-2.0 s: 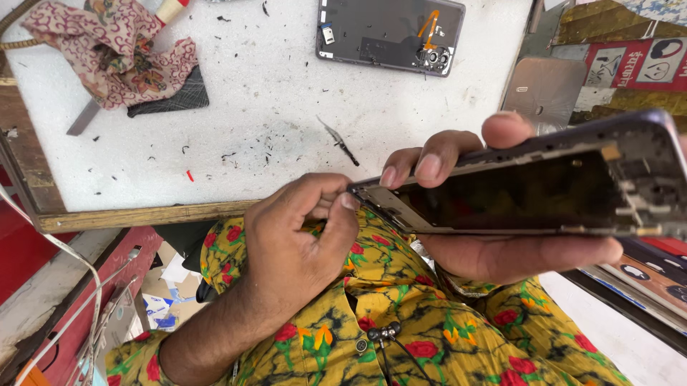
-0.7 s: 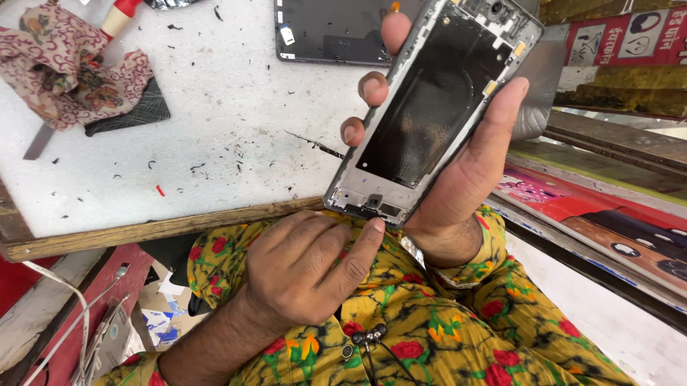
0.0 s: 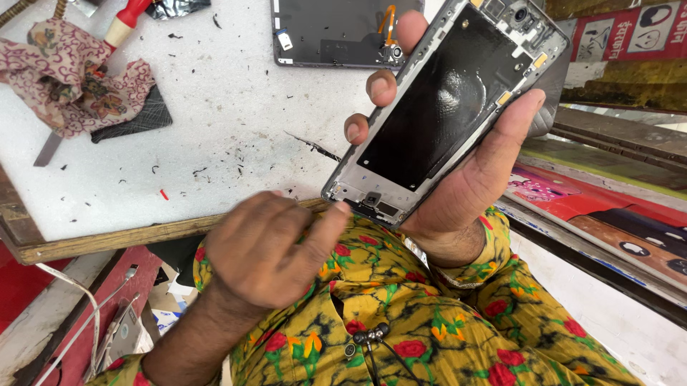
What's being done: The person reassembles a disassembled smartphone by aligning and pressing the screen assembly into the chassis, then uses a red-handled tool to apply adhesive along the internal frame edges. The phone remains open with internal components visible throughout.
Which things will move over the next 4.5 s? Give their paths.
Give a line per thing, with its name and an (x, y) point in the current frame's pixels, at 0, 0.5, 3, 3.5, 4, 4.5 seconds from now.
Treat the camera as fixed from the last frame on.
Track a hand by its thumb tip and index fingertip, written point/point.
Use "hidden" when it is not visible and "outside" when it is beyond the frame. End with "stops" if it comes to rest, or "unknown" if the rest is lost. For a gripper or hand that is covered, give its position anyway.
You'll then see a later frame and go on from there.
open smartphone chassis: (445, 109) (462, 107) (478, 133) (436, 110) (430, 115) (433, 120)
replacement screen with printed film: hidden hidden hidden outside (238, 115) (324, 139)
left hand: (332, 224)/(343, 206) (352, 236)/(357, 225) unknown
right hand: (547, 97)/(452, 41) (570, 122)/(483, 43) (586, 103)/(479, 47) (536, 79)/(442, 20) (527, 98)/(437, 35) (537, 112)/(419, 65)

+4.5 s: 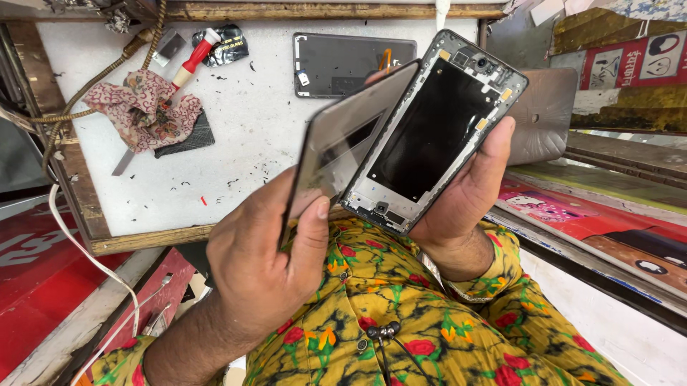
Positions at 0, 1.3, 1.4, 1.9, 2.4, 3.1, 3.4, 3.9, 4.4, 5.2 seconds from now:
open smartphone chassis: (433, 132) (443, 124) (449, 132) (424, 136) (420, 153) (432, 165) (427, 181) (412, 167) (401, 176) (373, 198)
replacement screen with printed film: (343, 145) (394, 220) (384, 200) (381, 140) (401, 155) (394, 171) (386, 191) (395, 171) (394, 177) (367, 190)
left hand: (323, 199)/(302, 165) (351, 222)/(346, 211) (352, 216)/(341, 206) (366, 200)/(352, 169) (397, 260)/(404, 192) (382, 259)/(374, 204) (386, 252)/(363, 203) (406, 260)/(394, 193) (383, 227)/(362, 184) (349, 214)/(342, 187)
right hand: (516, 122)/(420, 90) (509, 172)/(483, 84) (504, 178)/(489, 81) (447, 185)/(444, 70) (486, 157)/(379, 84) (485, 180)/(407, 93) (482, 213)/(415, 115) (474, 190)/(409, 101) (440, 166)/(419, 146) (400, 212)/(391, 183)

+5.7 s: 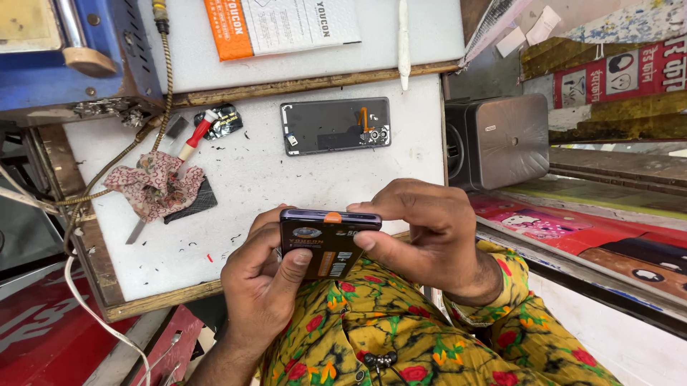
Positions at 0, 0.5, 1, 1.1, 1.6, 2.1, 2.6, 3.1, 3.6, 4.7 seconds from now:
open smartphone chassis: (328, 236) (272, 223) (268, 214) (272, 184) (284, 176) (288, 177) (286, 182) (270, 170) (258, 195) (283, 200)
replacement screen with printed film: (326, 247) (273, 227) (269, 217) (272, 184) (284, 176) (290, 177) (288, 180) (272, 167) (261, 188) (286, 194)
left hand: (306, 250)/(308, 227) (266, 238)/(268, 212) (264, 223)/(263, 200) (274, 202)/(272, 183) (271, 161)/(271, 151) (275, 162)/(273, 158) (280, 164)/(265, 155) (281, 175)/(258, 158) (286, 211)/(262, 175) (302, 220)/(264, 151)
right hand: (360, 234)/(358, 205) (326, 266)/(325, 213) (331, 242)/(329, 220) (336, 223)/(327, 206) (326, 255)/(332, 198) (322, 236)/(329, 221) (331, 243)/(339, 220) (312, 248)/(322, 223) (326, 253)/(327, 219) (339, 284)/(331, 229)

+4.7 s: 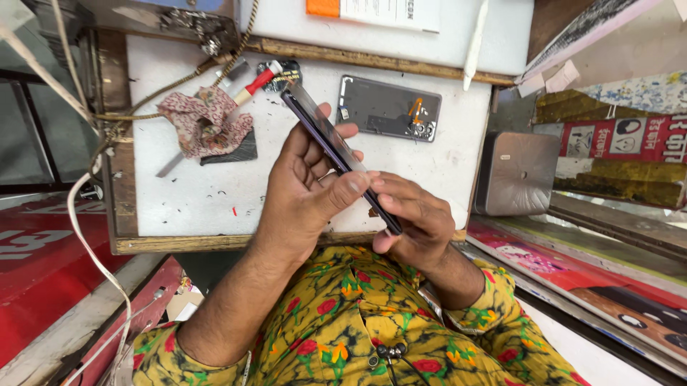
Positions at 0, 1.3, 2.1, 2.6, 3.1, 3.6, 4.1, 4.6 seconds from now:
open smartphone chassis: (338, 159) (374, 167) (387, 137) (370, 142) (401, 150) (401, 147) (409, 153) (409, 159)
replacement screen with printed film: (342, 153) hidden (387, 137) (372, 142) hidden hidden hidden hidden
small black loudspeaker module: hidden hidden hidden hidden hidden hidden (372, 217) (384, 225)
left hand: (359, 180)/(322, 108) (358, 185)/(347, 150) (364, 178)/(351, 140) (343, 179)/(335, 165) (367, 214)/(362, 186) (354, 231)/(354, 196) (363, 230)/(352, 188) (386, 246)/(392, 229)
right hand: (378, 251)/(380, 196) (423, 150)/(408, 125) (406, 153)/(379, 146) (409, 157)/(391, 124) (401, 164)/(388, 115) (412, 161)/(387, 109) (438, 153)/(387, 121) (437, 142)/(375, 134)

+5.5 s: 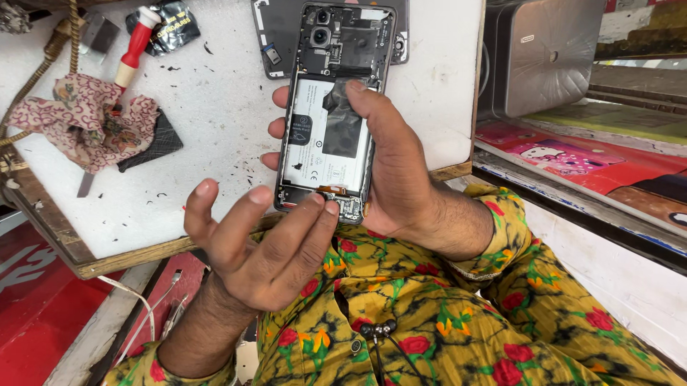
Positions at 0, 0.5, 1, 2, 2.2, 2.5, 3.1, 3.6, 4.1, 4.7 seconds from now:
open smartphone chassis: (335, 113) (329, 118) (323, 122) (321, 128) (320, 129) (319, 128) (319, 129) (325, 119) (410, 91) (419, 82)
small black loudspeaker module: (317, 204) hidden hidden hidden hidden hidden hidden hidden (319, 194) (324, 185)
left hand: (325, 222)/(333, 207) (324, 213)/(335, 196) (327, 217)/(334, 201) (332, 239)/(331, 198) (327, 237)/(336, 216) (329, 238)/(337, 220) (335, 231)/(333, 217) (343, 243)/(327, 220) (342, 230)/(334, 180) (352, 211)/(344, 184)
right hand: (360, 82)/(287, 94) (353, 88)/(281, 101) (348, 90)/(273, 107) (345, 98)/(275, 113) (343, 98)/(268, 121) (343, 97)/(272, 125) (338, 98)/(270, 125) (349, 85)/(274, 102) (457, 102)/(368, 47) (466, 108)/(380, 41)

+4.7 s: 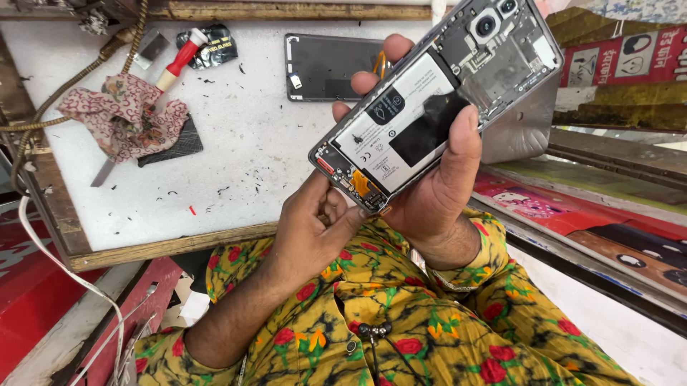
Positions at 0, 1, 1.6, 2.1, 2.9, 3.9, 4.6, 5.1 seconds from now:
open smartphone chassis: (435, 99) (407, 116) (365, 117) (363, 121) (382, 109) (392, 130) (421, 149) (412, 141)
small black loudspeaker module: (346, 179) (313, 198) (325, 168) (306, 169) (332, 143) (349, 133) (359, 157) (349, 150)
left hand: (361, 211)/(356, 186) (302, 193)/(293, 155) (310, 172)/(310, 121) (298, 158)/(298, 123) (93, 68)/(68, 51) (329, 211)/(310, 196) (315, 212)/(281, 184) (314, 202)/(299, 165)
right hand: (479, 113)/(410, 62) (440, 125)/(377, 76) (382, 184)/(325, 90) (355, 157)/(336, 84) (362, 125)/(364, 75) (396, 127)/(384, 103) (406, 163)/(428, 122) (394, 154)/(419, 113)

